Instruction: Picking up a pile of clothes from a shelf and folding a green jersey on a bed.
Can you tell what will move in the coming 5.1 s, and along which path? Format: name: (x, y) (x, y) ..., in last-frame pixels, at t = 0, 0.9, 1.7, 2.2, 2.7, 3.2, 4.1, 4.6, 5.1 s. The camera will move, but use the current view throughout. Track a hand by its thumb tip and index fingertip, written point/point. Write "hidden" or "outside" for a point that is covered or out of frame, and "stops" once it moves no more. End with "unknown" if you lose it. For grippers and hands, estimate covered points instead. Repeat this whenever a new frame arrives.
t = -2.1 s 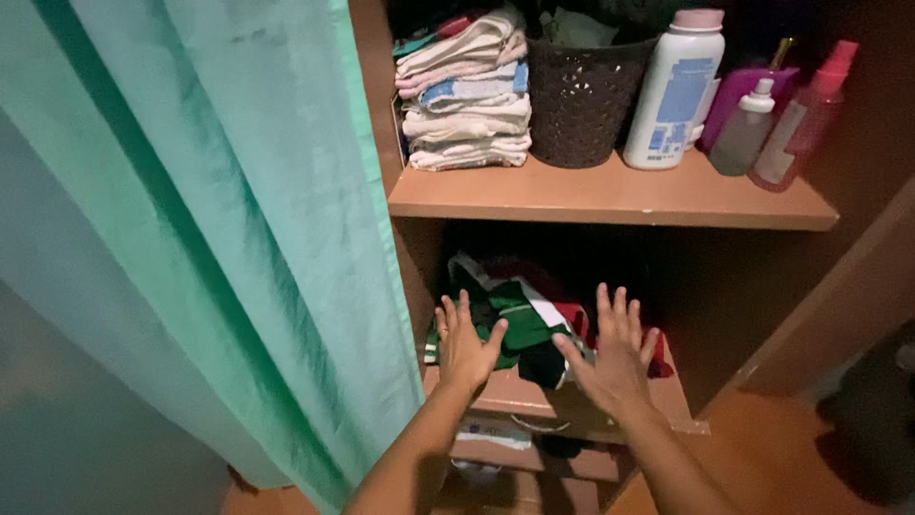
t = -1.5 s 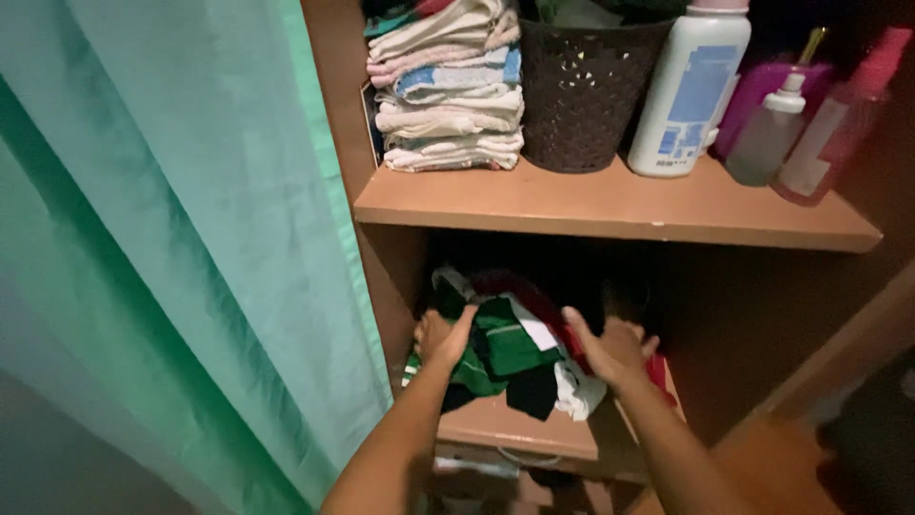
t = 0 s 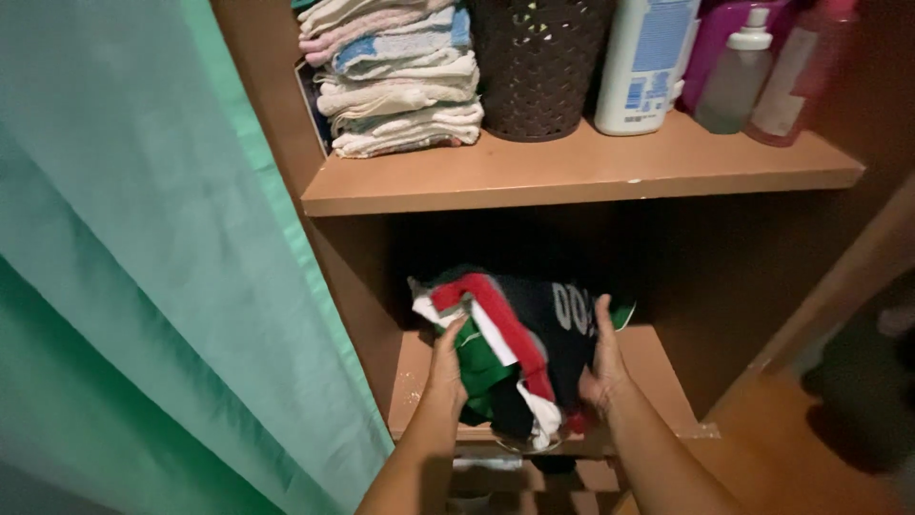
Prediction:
pile of mixed clothes: (518, 343) (602, 464) outside hidden hidden hidden hidden hidden hidden
green jersey with white stripes: (480, 363) outside outside hidden hidden hidden hidden hidden hidden
left hand: (463, 316)/(477, 312) outside unknown
right hand: (596, 300)/(560, 313) outside outside unknown

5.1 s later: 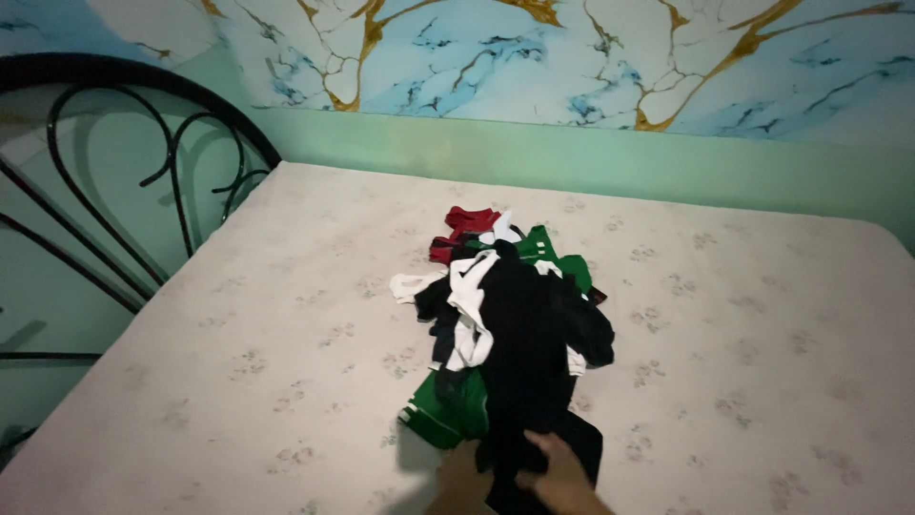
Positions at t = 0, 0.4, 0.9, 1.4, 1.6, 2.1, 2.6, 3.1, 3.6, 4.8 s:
green jersey with white stripes: (448, 408) (448, 408) (448, 408) (448, 408) (448, 408) (450, 465) (499, 469) (529, 424) (538, 399) (522, 367)
left hand: (494, 473)/(483, 450) (441, 473)/(433, 431) (462, 498)/(445, 460) (464, 494)/(446, 452) (463, 444)/(456, 416) (485, 496)/(486, 486) outside/(421, 497) outside/(434, 492) outside/(432, 483) (481, 407)/(451, 399)
right hand: (521, 478)/(526, 437) (541, 506)/(523, 474) outside/(527, 477) outside/(533, 488) outside/(514, 492) outside/(483, 471) (505, 480)/(497, 465) (567, 432)/(538, 402) (575, 396)/(552, 375) (628, 302)/(591, 290)

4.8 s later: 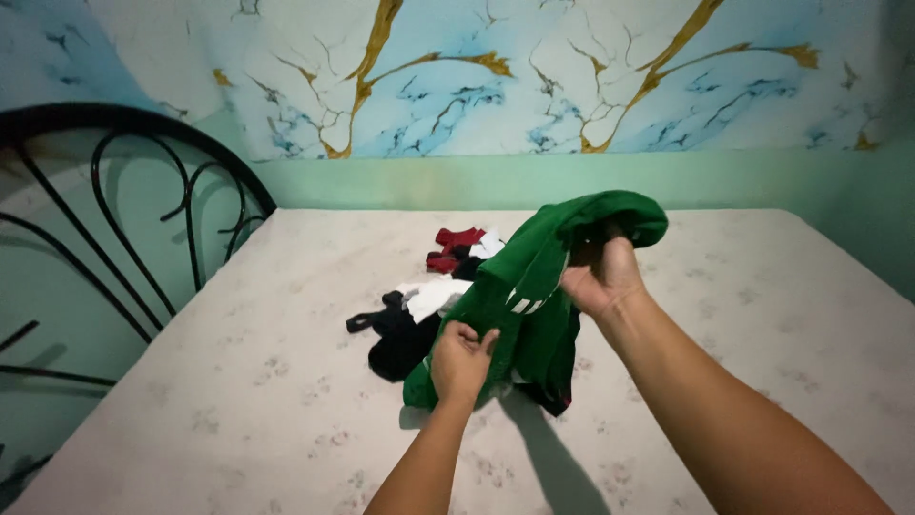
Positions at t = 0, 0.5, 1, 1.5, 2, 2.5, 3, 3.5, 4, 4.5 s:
green jersey with white stripes: (526, 298) (523, 291) (532, 291) (542, 357) (542, 370) (545, 375) (526, 371) (516, 383) (512, 420) (515, 420)
left hand: (498, 337)/(472, 340) (489, 258)/(498, 236) (482, 203)/(488, 185) (512, 257)/(515, 244) (526, 262)/(524, 253) (539, 258)/(525, 259) (523, 273)/(517, 274) (519, 291)/(518, 293) (506, 335)/(507, 337) (518, 368)/(518, 369)
right hand: (594, 210)/(568, 208) (590, 197)/(568, 202) (620, 191)/(602, 207) (611, 241)/(598, 243) (590, 249)/(571, 254) (541, 268)/(526, 277) (531, 258)/(521, 269) (522, 276)/(515, 283) (519, 325)/(508, 331) (523, 356)/(512, 363)

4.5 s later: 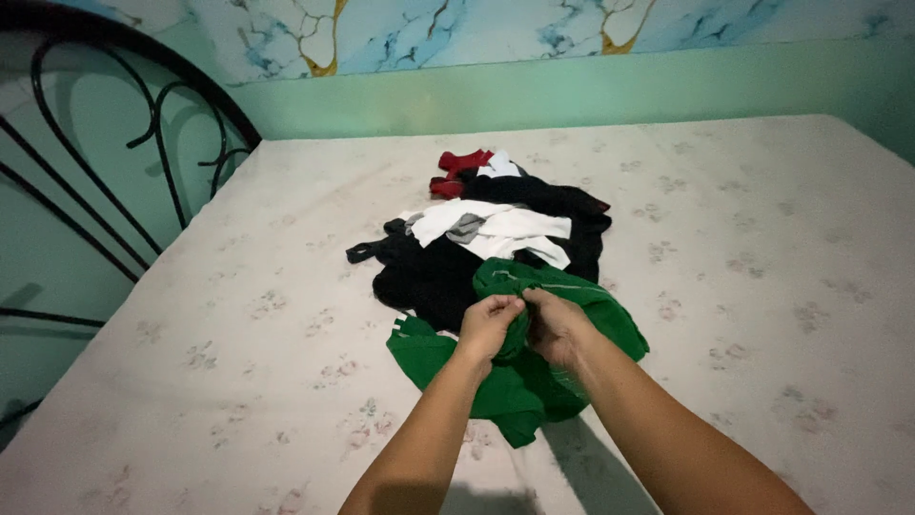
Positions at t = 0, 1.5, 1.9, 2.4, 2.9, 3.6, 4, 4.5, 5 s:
green jersey with white stripes: (518, 360) (482, 372) (493, 369) (484, 370) (497, 368) (498, 369) (499, 358) (494, 378) (501, 390)
left hand: (520, 304)/(520, 305) (380, 310)/(385, 312) (381, 291)/(385, 293) (403, 364)/(384, 326) (406, 296)/(412, 291) (424, 297)/(431, 287) (436, 354)/(438, 317) (367, 310)/(382, 312) (450, 319)/(446, 309)
right hand: (525, 290)/(513, 299) (572, 309)/(549, 327) (602, 301)/(588, 322) (568, 293)/(572, 284) (596, 302)/(587, 310) (579, 357)/(589, 338) (604, 269)/(577, 285) (593, 380)/(597, 366) (602, 302)/(558, 300)

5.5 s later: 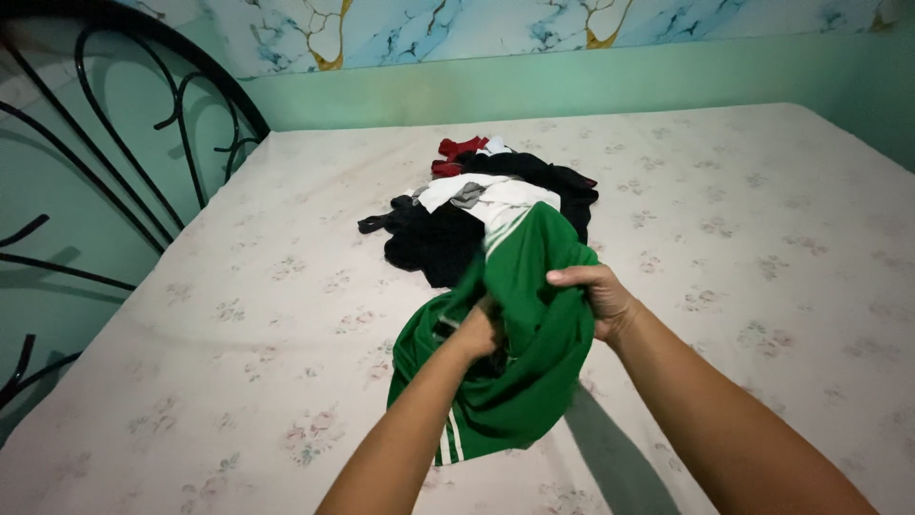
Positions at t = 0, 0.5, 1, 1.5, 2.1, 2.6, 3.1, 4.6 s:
green jersey with white stripes: (503, 343) (515, 309) (502, 341) (508, 358) (515, 363) (510, 363) (508, 364) (516, 341)
left hand: (514, 321)/(507, 286) (337, 224)/(349, 226) (331, 267)/(333, 257) (446, 362)/(416, 331) (432, 345)/(419, 346) (397, 297)/(375, 327) (360, 310)/(352, 304) (246, 276)/(256, 276)
right hand: (554, 277)/(527, 262) (672, 275)/(657, 255) (689, 282)/(697, 262) (549, 401)/(567, 345) (579, 400)/(581, 354) (662, 356)/(664, 349) (628, 330)/(642, 318) (776, 260)/(767, 271)

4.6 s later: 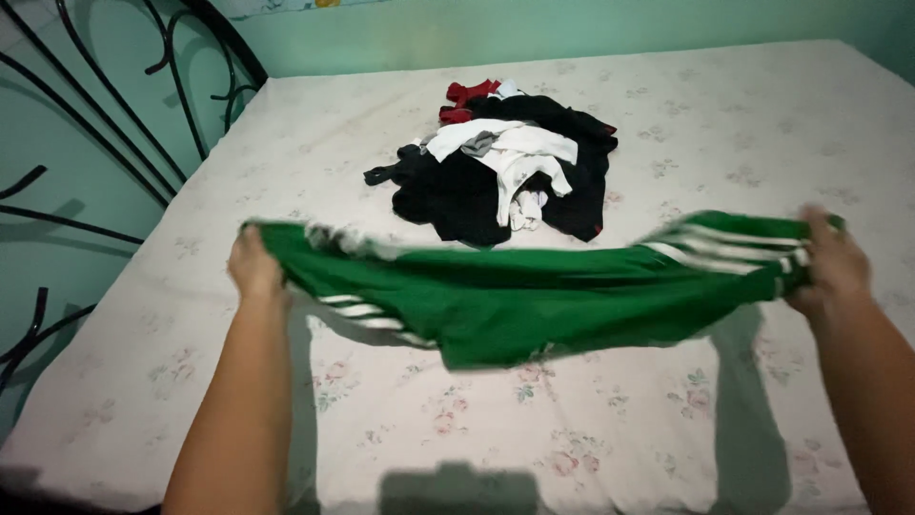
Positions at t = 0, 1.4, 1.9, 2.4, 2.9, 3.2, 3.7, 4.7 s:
green jersey with white stripes: (532, 298) (497, 353) (490, 344) (486, 343) (489, 344) (489, 348) (500, 325) (500, 324)
left hand: (252, 230)/(263, 231) (406, 272)/(399, 277) (386, 279)/(376, 269) (419, 391)/(412, 368) (452, 339)/(441, 345) (482, 348)/(475, 337) (331, 210)/(324, 207) (347, 270)/(339, 211)
right hand: (818, 212)/(804, 225) (618, 345)/(633, 294) (613, 350)/(628, 295) (611, 347)/(625, 293) (611, 349)/(627, 296) (610, 349)/(625, 297) (694, 268)/(716, 228) (698, 249)/(685, 229)

